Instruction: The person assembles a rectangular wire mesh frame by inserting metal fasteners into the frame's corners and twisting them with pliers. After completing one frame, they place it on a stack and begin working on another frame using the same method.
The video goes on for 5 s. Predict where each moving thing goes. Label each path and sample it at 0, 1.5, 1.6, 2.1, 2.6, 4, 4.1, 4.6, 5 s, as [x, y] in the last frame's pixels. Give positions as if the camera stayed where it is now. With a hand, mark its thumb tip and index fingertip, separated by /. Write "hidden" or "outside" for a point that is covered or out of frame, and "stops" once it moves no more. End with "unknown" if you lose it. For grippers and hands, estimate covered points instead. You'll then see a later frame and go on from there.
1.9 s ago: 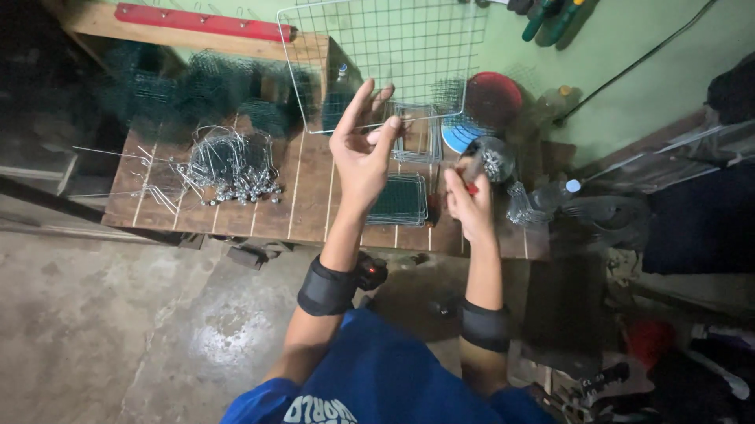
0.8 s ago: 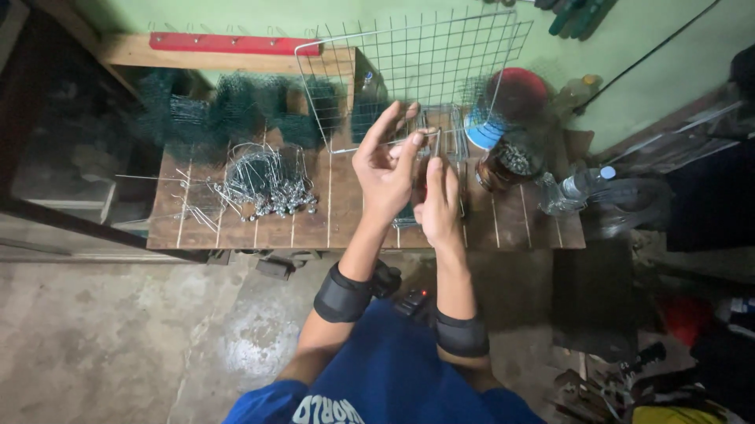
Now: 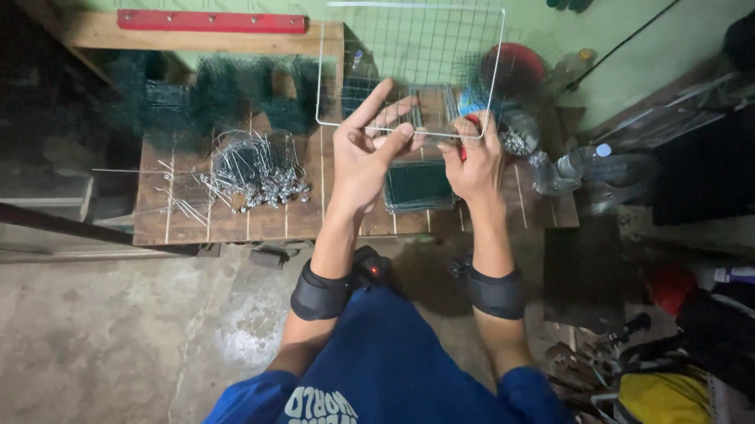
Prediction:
wire mesh panel with metal frame: [408, 71] [382, 81] [383, 81] [373, 74] [386, 88] [423, 96] [425, 95] [427, 95] [432, 92]
red-handled needle-nose pliers: [465, 137] [421, 151] [421, 153] [417, 156] [468, 157] [495, 164] stops
left hand: [407, 128]/[388, 80] [382, 136]/[363, 92] [383, 138]/[363, 94] [382, 136]/[356, 90] [394, 146]/[374, 103] [380, 153]/[368, 110] [373, 148]/[364, 107] [382, 152]/[369, 105] [392, 149]/[376, 101]
right hand: [441, 139]/[457, 122] [409, 149]/[411, 134] [411, 148]/[409, 132] [405, 154]/[411, 131] [455, 146]/[459, 135] [479, 149]/[481, 133] [477, 150]/[479, 134] [483, 148]/[484, 133] [483, 151]/[494, 131]

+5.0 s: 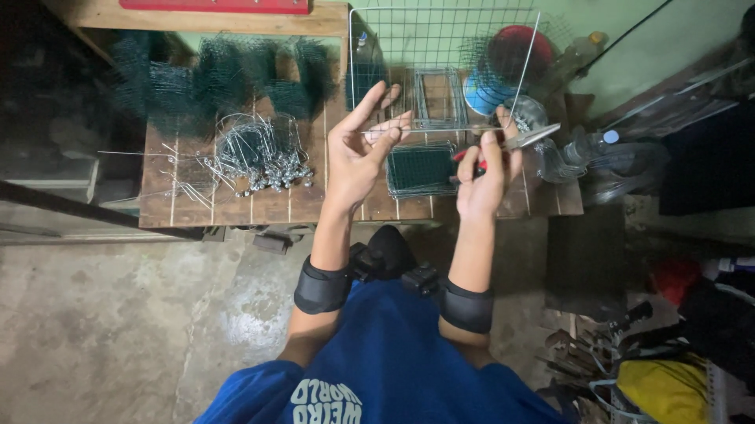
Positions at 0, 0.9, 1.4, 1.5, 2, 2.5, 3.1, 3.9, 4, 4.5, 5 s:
wire mesh panel with metal frame: [439, 71] [505, 77] [573, 67] [577, 67] [554, 30] [550, 36] [566, 53] [570, 68] [566, 71] [561, 63] [553, 56]
red-handled needle-nose pliers: [505, 146] [514, 155] [565, 135] [569, 134] [517, 148] [513, 128] [518, 132] [536, 135] [536, 135] [528, 133] [522, 133]
left hand: [397, 131]/[381, 81] [462, 132]/[451, 87] [521, 123]/[523, 81] [526, 124]/[529, 82] [511, 100]/[495, 52] [511, 105]/[491, 58] [508, 116]/[511, 78] [520, 127]/[510, 75] [518, 127]/[508, 76] [516, 125]/[498, 75] [515, 121]/[496, 74]
right hand: [490, 133]/[502, 112] [468, 139]/[518, 114] [527, 125]/[553, 109] [532, 124]/[551, 113] [531, 133]/[506, 129] [510, 129]/[495, 129] [524, 132]/[501, 141] [531, 132]/[533, 117] [531, 132]/[534, 117] [528, 131]/[516, 124] [523, 130]/[507, 130]

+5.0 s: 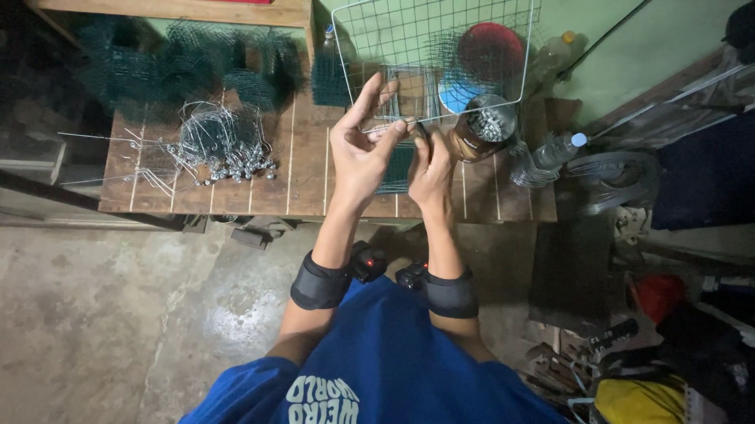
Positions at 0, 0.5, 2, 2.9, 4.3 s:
wire mesh panel with metal frame: [434, 57] [425, 56] [424, 124] [411, 88] [365, 56]
red-handled needle-nose pliers: [423, 137] [420, 134] [494, 143] [514, 139] [442, 144]
left hand: [402, 124]/[379, 73] [398, 124]/[375, 77] [375, 124]/[329, 73] [383, 122]/[379, 106] [355, 126]/[337, 84]
right hand: [420, 133]/[412, 133] [419, 135]/[409, 125] [473, 129]/[471, 127] [500, 123]/[500, 127] [406, 129]/[425, 116]

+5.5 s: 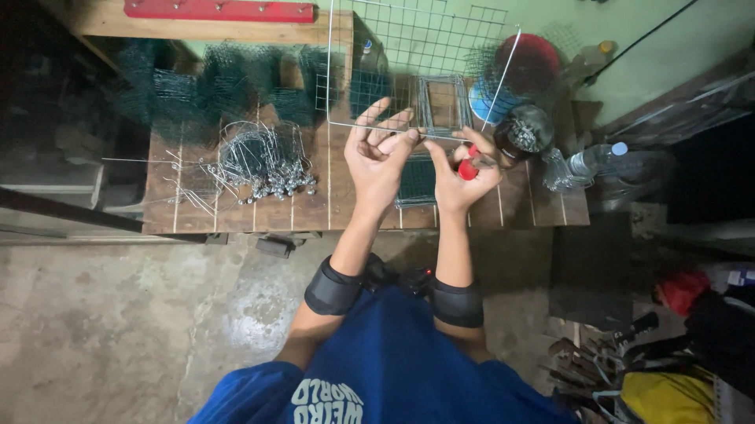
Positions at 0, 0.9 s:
wire mesh panel with metal frame: [416, 73] [433, 84]
left hand: [410, 136]/[386, 101] [419, 143]/[402, 111]

